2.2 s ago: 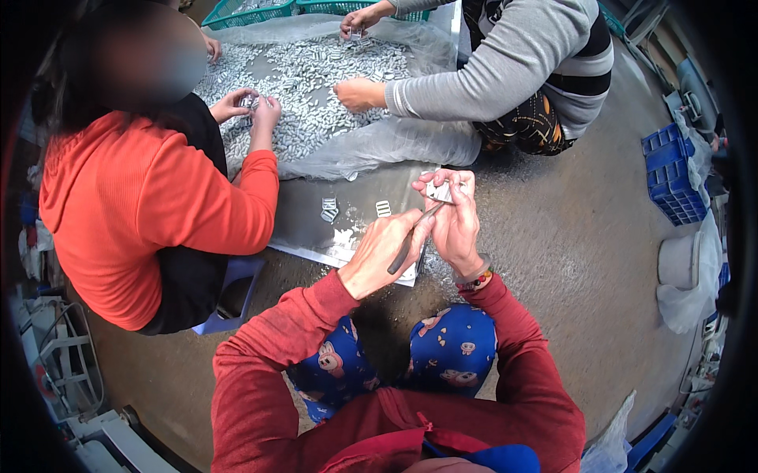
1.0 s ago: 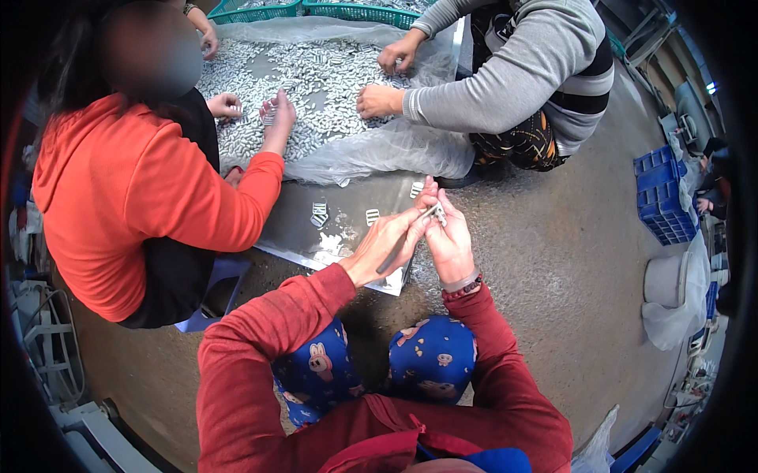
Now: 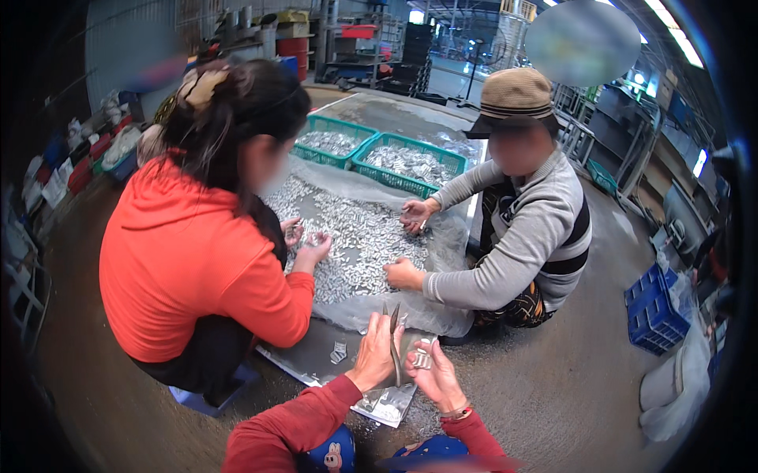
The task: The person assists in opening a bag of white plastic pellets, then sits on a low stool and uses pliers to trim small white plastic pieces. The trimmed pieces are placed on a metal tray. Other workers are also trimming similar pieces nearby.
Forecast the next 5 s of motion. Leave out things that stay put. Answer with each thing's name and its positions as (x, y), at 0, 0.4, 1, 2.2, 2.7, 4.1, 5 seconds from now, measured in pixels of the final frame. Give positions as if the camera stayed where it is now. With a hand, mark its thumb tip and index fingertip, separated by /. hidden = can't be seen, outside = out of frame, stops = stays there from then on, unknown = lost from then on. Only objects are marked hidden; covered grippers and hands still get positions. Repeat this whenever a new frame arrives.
metal pliers: (394, 343) (364, 339) (348, 389) (388, 354) hidden (341, 352) (341, 352)
white slotted plastic piece: (423, 358) (390, 356) (365, 341) (388, 337) stops
white slotted plastic piece: (339, 352) hidden hidden (416, 367) (432, 372) (421, 372) (436, 393)
left hand: (404, 331)/(399, 324) (373, 334)/(364, 323) (363, 383)/(357, 371) (412, 357)/(408, 362) (425, 374)/(423, 378) (418, 384)/(418, 360) (425, 401)/(415, 395)
right hand: (433, 341)/(417, 344) (392, 349)/(392, 343) (368, 342)/(363, 334) (430, 360)/(420, 356) (444, 369)/(437, 367) (425, 381)/(425, 360) (438, 403)/(426, 402)

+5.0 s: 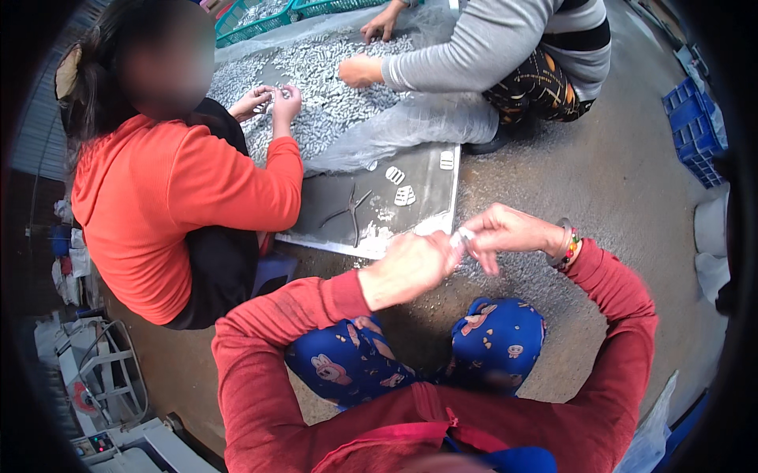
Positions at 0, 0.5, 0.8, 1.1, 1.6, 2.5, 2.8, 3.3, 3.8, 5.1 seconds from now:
white slotted plastic piece: (461, 239) (452, 179) (452, 182) (453, 185) (455, 192) (450, 208) (450, 196) (457, 197) (449, 189) (448, 180)
left hand: (452, 252)/(439, 245) (450, 195)/(431, 202) (450, 191)/(444, 206) (449, 185)/(439, 216) (440, 178)/(440, 208) (457, 197)/(436, 226) (448, 177)/(433, 211) (459, 192)/(438, 224) (456, 179)/(435, 223) (432, 195)/(421, 181)
right hand: (470, 251)/(455, 252) (457, 179)/(453, 171) (456, 172)/(452, 170) (457, 176)/(455, 176) (458, 168)/(456, 173) (461, 182)/(461, 192) (463, 170)/(460, 178) (466, 170)/(465, 175) (466, 167)/(462, 172) (450, 190)/(447, 175)

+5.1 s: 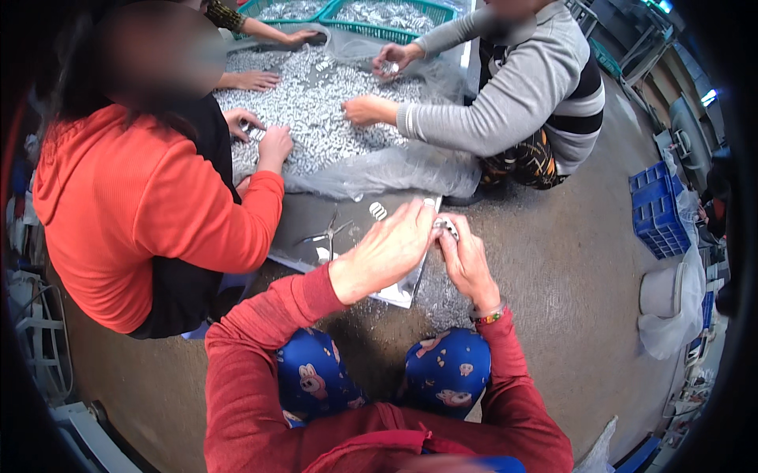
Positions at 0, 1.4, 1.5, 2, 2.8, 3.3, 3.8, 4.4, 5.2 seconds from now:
white slotted plastic piece: (444, 226) (456, 255) (462, 249) (415, 235) (403, 223) stops
white slotted plastic piece: (356, 196) hidden hidden hidden (368, 191) (482, 172) (450, 197) (445, 221) (440, 231)
left hand: (430, 236)/(425, 223) (446, 272)/(439, 262) (441, 268)/(439, 258) (375, 248)/(362, 238) (365, 206)/(353, 195) (467, 203)/(464, 162) (440, 215)/(439, 190) (422, 232)/(433, 207) (425, 245)/(429, 218)
right hand: (442, 234)/(441, 221) (477, 220)/(455, 245) (481, 217)/(462, 242) (408, 238)/(409, 226) (429, 201)/(426, 189) (462, 209)/(480, 166) (439, 221)/(443, 216) (443, 225)/(432, 224) (445, 225)/(447, 232)

